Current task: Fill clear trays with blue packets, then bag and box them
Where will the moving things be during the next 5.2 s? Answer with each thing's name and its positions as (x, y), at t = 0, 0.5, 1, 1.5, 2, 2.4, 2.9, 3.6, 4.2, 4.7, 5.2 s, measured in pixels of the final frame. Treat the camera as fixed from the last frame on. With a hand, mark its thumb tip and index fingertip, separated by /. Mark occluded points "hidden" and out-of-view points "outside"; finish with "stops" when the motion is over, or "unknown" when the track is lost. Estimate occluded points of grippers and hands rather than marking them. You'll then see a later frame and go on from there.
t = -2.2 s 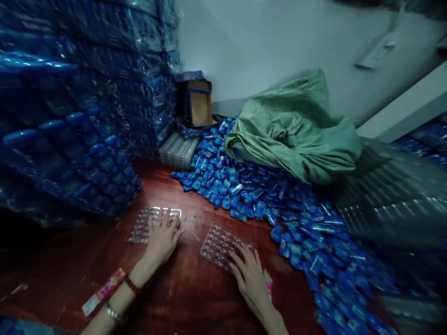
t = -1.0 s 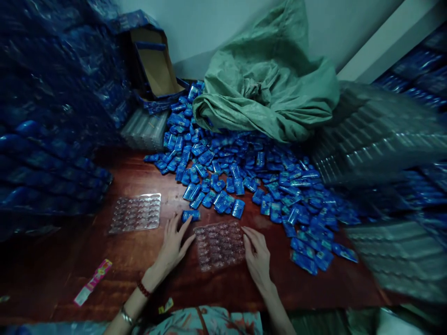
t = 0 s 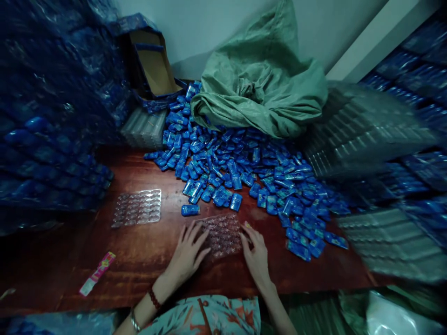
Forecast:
clear plastic tray: (219, 236) (200, 238) (200, 238) (200, 238) (200, 238) (200, 238) (200, 238) (203, 241) (195, 246) (195, 246) (199, 247)
blue packet: hidden hidden hidden hidden (191, 193) (185, 191) (191, 220) (192, 222) stops
blue packet: hidden hidden hidden hidden (224, 199) (229, 199) (208, 219) (207, 222) (206, 226) stops
blue packet: hidden hidden hidden hidden hidden hidden (195, 195) (195, 195) (193, 197) (175, 195) (189, 233)
blue packet: hidden hidden hidden hidden hidden hidden hidden hidden (209, 196) (228, 201) (208, 236)
left hand: (203, 246)/(207, 229) (184, 220)/(185, 207) (192, 194)/(191, 184) (199, 191)/(195, 181) (197, 194)/(194, 186) (189, 195)/(192, 188) (188, 225)/(193, 218) (191, 226)/(201, 218) (191, 198)/(191, 195) (180, 198)/(179, 192) (188, 237)/(192, 231)
right hand: (243, 235)/(240, 226) (231, 214)/(230, 203) (252, 214)/(247, 201) (235, 203)/(230, 195) (224, 206)/(222, 195) (231, 204)/(229, 193) (216, 223)/(209, 216) (211, 224)/(198, 215) (212, 198)/(203, 192) (232, 208)/(230, 199) (219, 241)/(211, 231)

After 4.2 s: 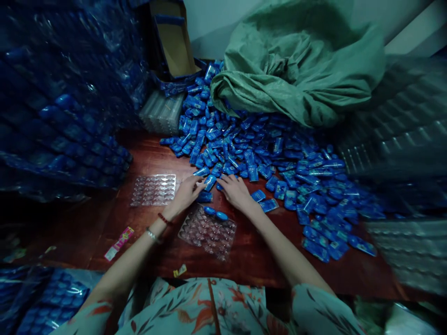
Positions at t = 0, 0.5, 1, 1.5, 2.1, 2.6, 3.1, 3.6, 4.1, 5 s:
blue packet: (208, 183) (192, 179) (204, 217) (209, 216) stops
blue packet: (225, 184) (246, 190) (223, 222) (220, 216) (224, 217) stops
blue packet: (204, 197) (204, 197) (204, 197) (204, 197) (206, 196) (187, 228) (206, 228) (206, 226) (211, 223) (211, 223)
blue packet: hidden hidden (234, 182) (234, 182) (235, 181) (245, 220) (223, 227) (221, 225) (229, 220) (229, 220)
blue packet: hidden hidden (202, 172) (202, 172) (202, 172) (202, 172) (202, 172) (202, 172) (203, 172) (203, 235)
blue packet: (258, 196) (258, 196) (258, 196) (258, 196) (258, 196) (258, 196) (258, 196) (258, 196) (252, 203) (224, 236)
left hand: (206, 185)/(206, 181) (196, 184)/(195, 178) (202, 221)/(206, 217) (205, 225)/(215, 220) (206, 198)/(201, 192) (184, 230)/(182, 222) (203, 237)/(212, 232) (199, 228)/(208, 218) (204, 176)/(205, 167) (193, 241)/(204, 232)
right hand: (227, 187)/(218, 180) (248, 198)/(247, 189) (232, 230)/(224, 219) (224, 224)/(217, 217) (229, 185)/(239, 176) (247, 219)/(250, 210) (231, 236)/(221, 230) (232, 230)/(225, 219) (245, 203)/(255, 196) (232, 244)/(218, 236)

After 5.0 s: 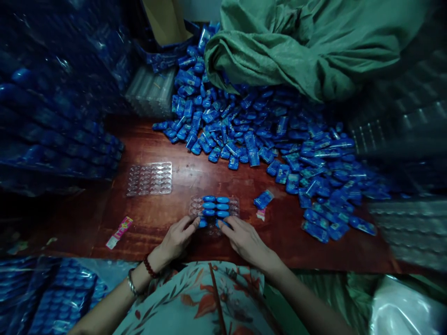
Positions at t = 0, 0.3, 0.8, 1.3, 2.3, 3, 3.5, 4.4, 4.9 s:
clear plastic tray: (214, 217) (214, 215) (215, 214) (217, 210) stops
blue packet: (201, 223) (206, 221) (210, 219) (212, 209) stops
blue packet: (223, 223) (221, 221) (223, 220) (226, 213) stops
blue packet: hidden hidden hidden hidden (232, 160) (199, 220) (211, 220) (211, 215) (211, 215)
blue packet: (263, 199) (263, 199) (263, 199) (267, 195) (257, 221) (223, 224) (225, 223) (224, 218) (224, 218)
blue packet: hidden hidden hidden hidden hidden hidden hidden (202, 149) (181, 215)
blue packet: hidden hidden hidden hidden hidden hidden hidden (259, 155) (254, 225)
left hand: (191, 229)/(202, 220) (197, 228)/(207, 219) (203, 226)/(209, 223) (210, 189)/(214, 184) (232, 167)/(239, 164) (190, 227)/(195, 218) (204, 230)/(217, 221) (216, 156)/(212, 151) (179, 216)/(177, 209)
right hand: (231, 230)/(216, 223) (229, 227)/(217, 221) (223, 224)/(217, 220) (259, 209)/(255, 198) (254, 219)/(255, 209) (236, 236)/(227, 227) (224, 229)/(218, 226) (251, 161)/(254, 153) (258, 222)/(257, 215)

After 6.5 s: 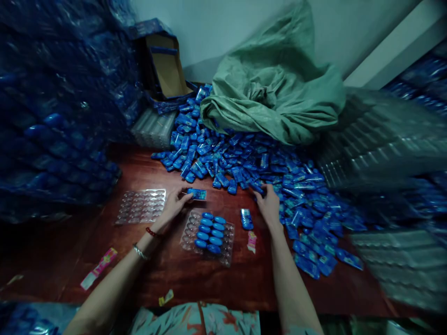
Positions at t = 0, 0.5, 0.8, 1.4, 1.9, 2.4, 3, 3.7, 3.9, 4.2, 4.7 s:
blue packet: (196, 195) (180, 212) (180, 213) (179, 217) (196, 257) (201, 254) stops
blue packet: (258, 188) (239, 258) (219, 263) (217, 258) (215, 261) (216, 255) stops
blue packet: hidden hidden hidden hidden hidden hidden (211, 180) (187, 202) (186, 204) (187, 203) (186, 199)
blue packet: hidden hidden hidden hidden hidden hidden hidden (218, 193) (218, 193) (218, 193) (230, 201)
left hand: (192, 193)/(191, 187) (176, 222)/(177, 209) (185, 223)/(182, 206) (177, 220)/(178, 215) (190, 263)/(200, 254) (197, 268)/(209, 258) (221, 185)/(215, 181) (181, 199)/(181, 194) (182, 204)/(182, 198) (185, 210)/(183, 194) (184, 206)/(185, 198)
right hand: (254, 190)/(259, 187) (239, 270)/(240, 253) (224, 268)/(223, 258) (227, 265)/(219, 254) (231, 269)/(217, 257) (217, 265)/(211, 255) (239, 222)/(250, 220) (245, 219)/(245, 210) (248, 217)/(250, 214) (237, 202)/(234, 193) (234, 205)/(233, 197)

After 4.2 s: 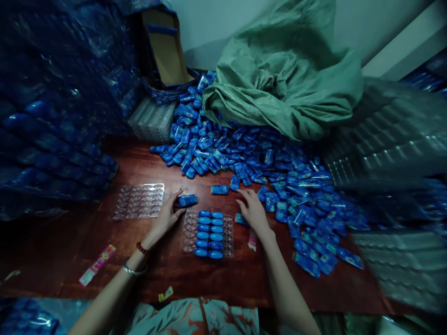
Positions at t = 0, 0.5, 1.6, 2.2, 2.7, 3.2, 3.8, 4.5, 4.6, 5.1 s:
blue packet: (187, 201) (187, 197) (191, 196) (191, 196) (191, 196) (191, 196) (190, 201) (170, 231) (175, 228) (186, 223)
blue packet: (219, 190) (232, 198) (231, 220) (234, 218) (230, 217) (227, 217) stops
blue packet: hidden hidden (231, 171) (221, 181) (192, 211) (192, 212) (188, 215) stops
blue packet: hidden hidden hidden (233, 183) (233, 183) (233, 183) (233, 184) (233, 210) (231, 210) (255, 227)
left hand: (186, 207)/(183, 191) (184, 203)/(185, 194) (236, 177)/(237, 174) (220, 180)/(221, 175) (186, 214)/(194, 207) (188, 219)/(196, 219) (187, 195)/(184, 192) (166, 234)/(167, 223) (169, 233)/(172, 224) (182, 232)/(192, 225)
right hand: (239, 199)/(236, 190) (236, 203)/(235, 195) (244, 228)/(231, 216) (241, 222)/(233, 215) (244, 224)/(228, 213) (236, 223)/(220, 218) (233, 189)/(238, 181) (249, 217)/(244, 208) (238, 214)/(231, 204) (252, 229)/(252, 220)

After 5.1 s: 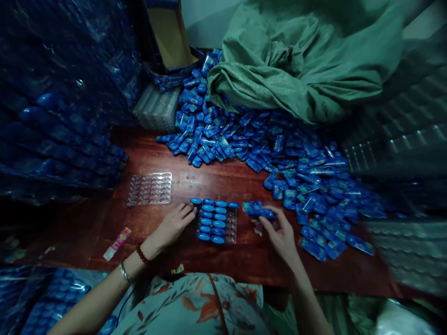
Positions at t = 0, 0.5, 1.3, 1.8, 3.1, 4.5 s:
blue packet: (250, 207) (250, 207) (250, 207) (251, 207) (231, 220) (232, 220)
blue packet: (262, 213) (230, 213) stops
blue packet: hidden hidden hidden (194, 156) (193, 215) (192, 216)
blue packet: hidden hidden hidden hidden (203, 176) (182, 227)
left hand: (190, 217)/(199, 211) (190, 213)/(201, 207) (191, 194)/(197, 187) (199, 166)/(202, 160) (190, 222)/(202, 215) (179, 231)/(181, 226)
right hand: (259, 215)/(259, 207) (235, 219)/(225, 211) (242, 217)/(240, 204) (259, 215)/(258, 202) (236, 225)/(225, 222) (251, 235)/(245, 227)

